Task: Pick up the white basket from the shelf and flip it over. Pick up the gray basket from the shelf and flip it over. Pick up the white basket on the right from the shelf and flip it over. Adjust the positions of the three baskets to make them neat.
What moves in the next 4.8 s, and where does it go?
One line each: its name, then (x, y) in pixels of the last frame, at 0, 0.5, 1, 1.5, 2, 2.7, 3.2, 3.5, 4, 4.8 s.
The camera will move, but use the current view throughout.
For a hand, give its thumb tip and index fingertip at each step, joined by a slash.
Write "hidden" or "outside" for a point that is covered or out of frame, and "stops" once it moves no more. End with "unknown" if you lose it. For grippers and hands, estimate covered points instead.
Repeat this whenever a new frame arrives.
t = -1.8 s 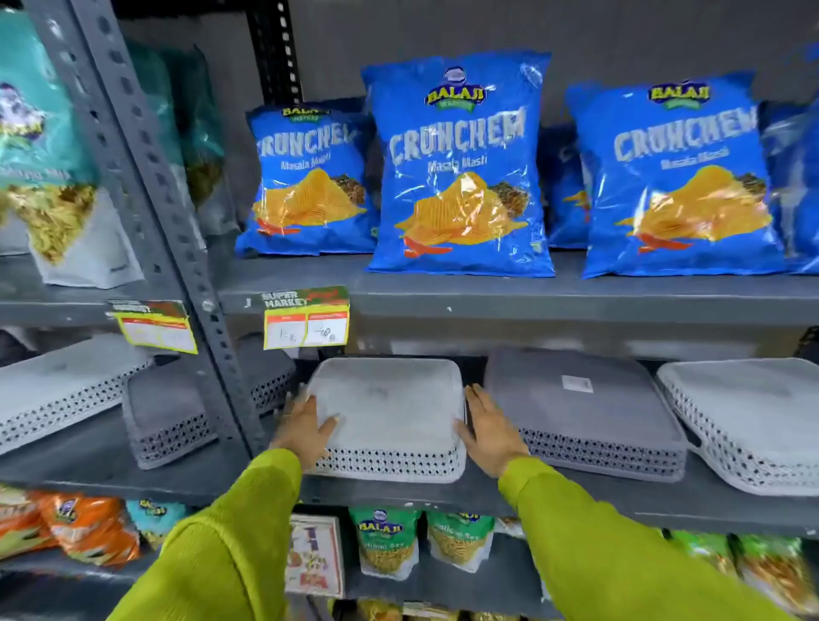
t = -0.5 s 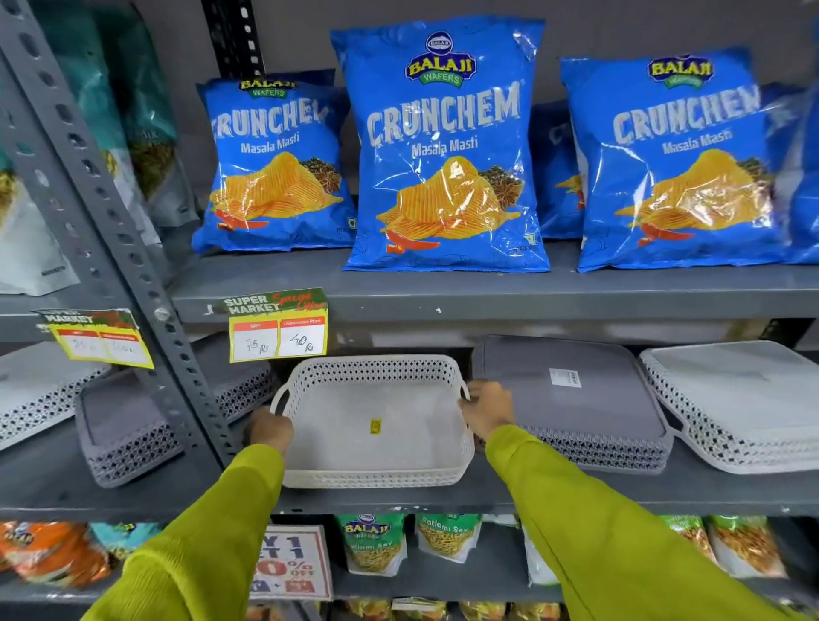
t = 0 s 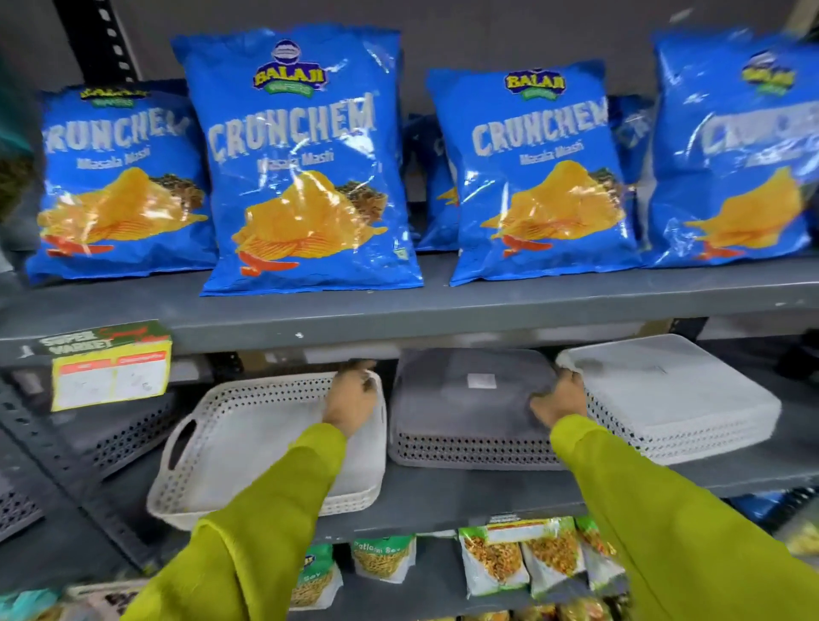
gray perforated plastic basket: (473, 406) (486, 406) (482, 370) (485, 414) (472, 414) (472, 414) (472, 414) (472, 414) (472, 414) (483, 416)
white perforated plastic basket: (668, 394) (668, 394) (668, 394) (668, 394) (634, 396) (637, 402) (668, 362) (660, 391) (660, 403) (687, 405)
left hand: (367, 386)/(376, 373) (437, 355)/(412, 370) (368, 338)/(390, 342) (407, 397)/(397, 407) (548, 378)/(551, 381) (637, 349)/(583, 385) (602, 332)/(585, 341) (606, 391)/(593, 376) (533, 368)/(531, 364) (406, 452)/(392, 431)
right hand: (535, 398)/(558, 383) (541, 406)/(546, 406) (593, 317)/(567, 332) (560, 403)/(572, 391) (700, 397)/(708, 376) (754, 388)/(745, 397) outside/(764, 345) (756, 383)/(744, 387) (719, 380)/(721, 355) (582, 434)/(584, 416)

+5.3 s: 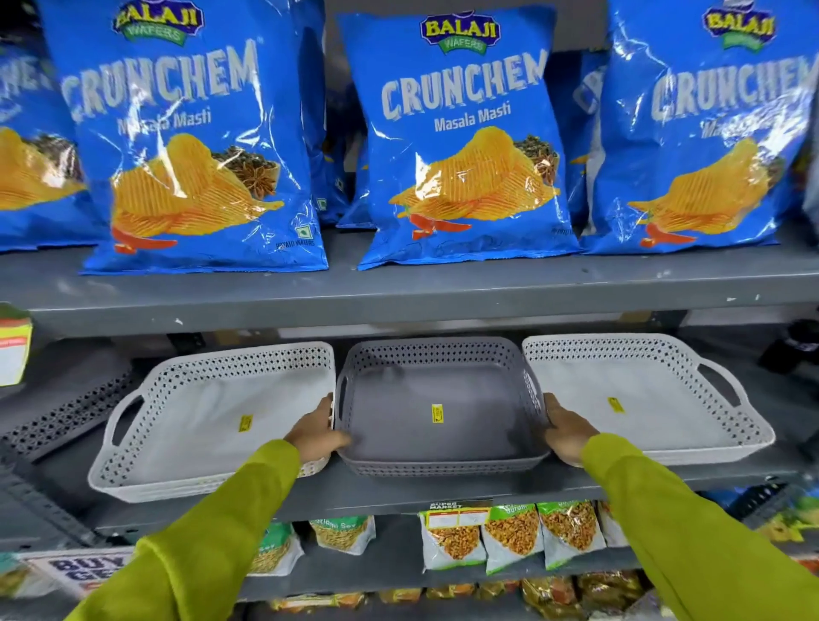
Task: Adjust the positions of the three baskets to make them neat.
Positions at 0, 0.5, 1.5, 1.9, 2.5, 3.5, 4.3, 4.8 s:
white perforated plastic basket: (223, 420) (222, 420) (226, 395) (225, 403) (217, 419) (212, 428) (214, 428) (205, 430)
gray perforated plastic basket: (440, 407) (437, 411) (429, 383) (429, 392) (429, 411) (429, 423) stops
white perforated plastic basket: (644, 398) (644, 399) (624, 378) (628, 389) (640, 408) (652, 424) stops
left hand: (351, 443)/(339, 398) (345, 439)/(333, 423) (341, 400)/(328, 396) (340, 420)/(327, 408) (333, 443)/(320, 427) (327, 457)/(315, 439) (329, 454)/(313, 433) (329, 452)/(312, 431)
right hand: (543, 431)/(544, 399) (537, 429)/(544, 399) (516, 399)/(524, 376) (522, 406)/(533, 388) (531, 428)/(541, 409) (536, 444)/(545, 430) stops

